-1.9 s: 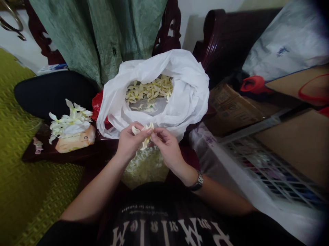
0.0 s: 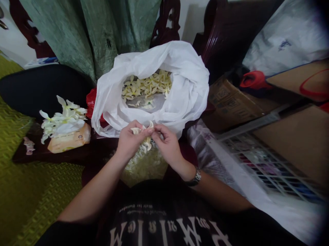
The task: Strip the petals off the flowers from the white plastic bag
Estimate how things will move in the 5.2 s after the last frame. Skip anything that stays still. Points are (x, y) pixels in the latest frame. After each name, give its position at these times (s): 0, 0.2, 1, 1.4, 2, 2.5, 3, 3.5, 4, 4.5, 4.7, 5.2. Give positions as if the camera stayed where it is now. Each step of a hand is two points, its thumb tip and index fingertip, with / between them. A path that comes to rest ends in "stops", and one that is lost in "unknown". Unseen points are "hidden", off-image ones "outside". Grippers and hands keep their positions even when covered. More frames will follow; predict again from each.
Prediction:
bunch of pale yellow flowers: (145, 135) (144, 135) (144, 136) (145, 134) (134, 137) (139, 142) (128, 147) (134, 159) (136, 154) (141, 149) stops
left hand: (152, 131)/(144, 132) (153, 130)/(149, 134) (153, 131)/(142, 133) (151, 130)/(149, 131) (140, 127)/(133, 130) (154, 144)/(145, 144) (135, 138)/(125, 142) (143, 151)/(139, 149) (144, 150)/(139, 152) (148, 146)/(146, 147) (149, 145)/(146, 146) (149, 145)/(147, 143)
right hand: (151, 132)/(150, 132) (150, 132)/(149, 134) (150, 132)/(149, 133) (155, 129)/(154, 131) (175, 130)/(174, 131) (145, 141)/(146, 142) (181, 128)/(183, 131) (140, 158)/(143, 158) (147, 151)/(145, 148) (147, 144)/(145, 141) (152, 140)/(149, 138) (149, 141)/(147, 140)

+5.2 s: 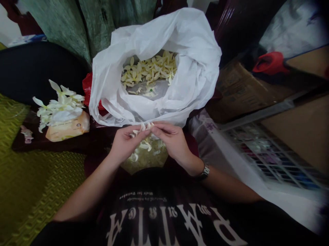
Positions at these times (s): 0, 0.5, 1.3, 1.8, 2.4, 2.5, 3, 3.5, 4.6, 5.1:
bunch of pale yellow flowers: (142, 137) (129, 143) (120, 145) (127, 144) (135, 145) (135, 145) (136, 144) (138, 144) (137, 131) (143, 137)
left hand: (150, 133)/(148, 131) (138, 140)/(129, 142) (123, 138)/(119, 143) (130, 139)/(126, 141) (139, 139)/(134, 139) (139, 139)/(134, 139) (140, 140)/(135, 140) (142, 139)/(136, 140) (138, 125)/(134, 130) (146, 131)/(145, 134)
right hand: (151, 130)/(149, 128) (136, 135)/(136, 139) unknown

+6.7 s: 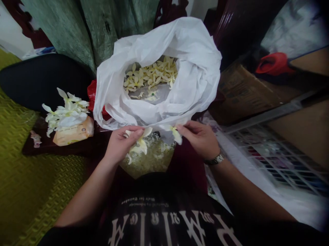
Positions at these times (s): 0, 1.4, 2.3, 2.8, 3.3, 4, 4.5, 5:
bunch of pale yellow flowers: (138, 141) (149, 138) (140, 136) (142, 139) (153, 126) (140, 136) (148, 132) (147, 136)
left hand: (143, 131)/(143, 131) (153, 130)/(149, 133) (144, 129)/(140, 134) (140, 115)/(144, 117) (149, 118)/(145, 117) (131, 101)/(148, 115) (150, 126)/(151, 125) (153, 127)/(144, 133)
right hand: (176, 127)/(175, 123) (155, 133)/(153, 134) (186, 120)/(183, 125) (153, 144)/(156, 134) (162, 123)/(162, 128) (147, 137)/(147, 131) (154, 129)/(155, 131) (155, 130)/(155, 129)

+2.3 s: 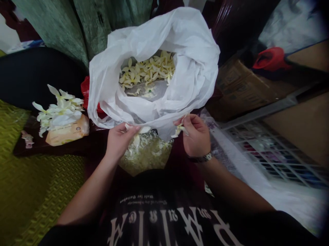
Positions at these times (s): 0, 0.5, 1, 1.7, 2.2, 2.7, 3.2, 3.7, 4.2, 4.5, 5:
bunch of pale yellow flowers: (137, 134) (139, 137) (150, 123) (136, 135) (145, 130) (144, 134) (149, 132) (147, 132) (141, 135) (142, 134) (144, 141)
small pale yellow flower: hidden hidden hidden hidden hidden hidden hidden hidden (171, 126) (176, 132) (163, 138)
left hand: (141, 127)/(137, 132) (136, 112)/(141, 114) (146, 115)/(142, 115) (125, 97)/(144, 113) (147, 123)/(147, 123) (150, 125)/(141, 131) (154, 129)/(145, 130) (154, 128)/(143, 133) (149, 128)/(140, 133) (146, 129)/(145, 131) (155, 138)/(145, 140)
right hand: (183, 117)/(180, 122) (151, 143)/(153, 132) (159, 121)/(159, 125) (144, 135)/(144, 129) (151, 127)/(152, 129) (152, 128)/(152, 127) (154, 128)/(151, 123) (153, 128)/(152, 124) (175, 111)/(172, 116) (174, 116)/(172, 120) (164, 125)/(160, 127)

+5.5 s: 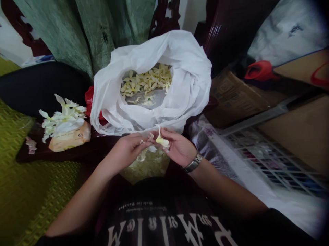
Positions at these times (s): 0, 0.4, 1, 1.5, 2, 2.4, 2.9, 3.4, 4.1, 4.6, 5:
small pale yellow flower: (161, 140) (165, 133) (160, 136) (154, 137) (156, 145) hidden hidden hidden hidden hidden hidden
three-petaled cream flower: hidden hidden hidden hidden hidden hidden hidden (154, 124) (166, 149) (160, 131) (143, 131)
left hand: (151, 144)/(156, 144) (144, 137)/(142, 146) (150, 140)/(150, 128) (149, 131)/(149, 133) (135, 132)/(134, 129) (136, 135)/(136, 130) (139, 104)/(137, 102) (161, 139)/(162, 134) (106, 108)/(102, 109) (98, 111)/(92, 93) (142, 131)/(144, 113)
right hand: (159, 129)/(157, 133) (165, 124)/(165, 126) (163, 129)/(162, 129) (160, 131)/(159, 133) (158, 137)/(157, 138) (148, 144)/(145, 137) (172, 140)/(168, 138) (157, 120)/(150, 122) (162, 136)/(156, 136) (162, 111)/(146, 116) (147, 114)/(139, 112)

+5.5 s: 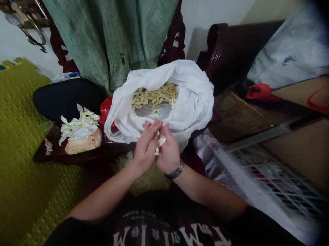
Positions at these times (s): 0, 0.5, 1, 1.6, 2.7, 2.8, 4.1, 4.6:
three-petaled cream flower: (160, 143) hidden hidden (156, 132) (152, 137) (152, 135) (151, 140) (151, 139)
left hand: (156, 135)/(162, 121) (157, 134)/(156, 112) (159, 130)/(155, 105) (145, 130)/(144, 120) (146, 137)/(147, 132) (148, 140)/(145, 126) (150, 135)/(147, 138) (151, 135)/(148, 135)
right hand: (165, 123)/(149, 118) (157, 123)/(149, 115) (158, 121)/(149, 112) (159, 124)/(155, 117) (152, 136)/(150, 136) (153, 134)/(154, 134) (151, 139)/(150, 137) (151, 138)/(149, 136)

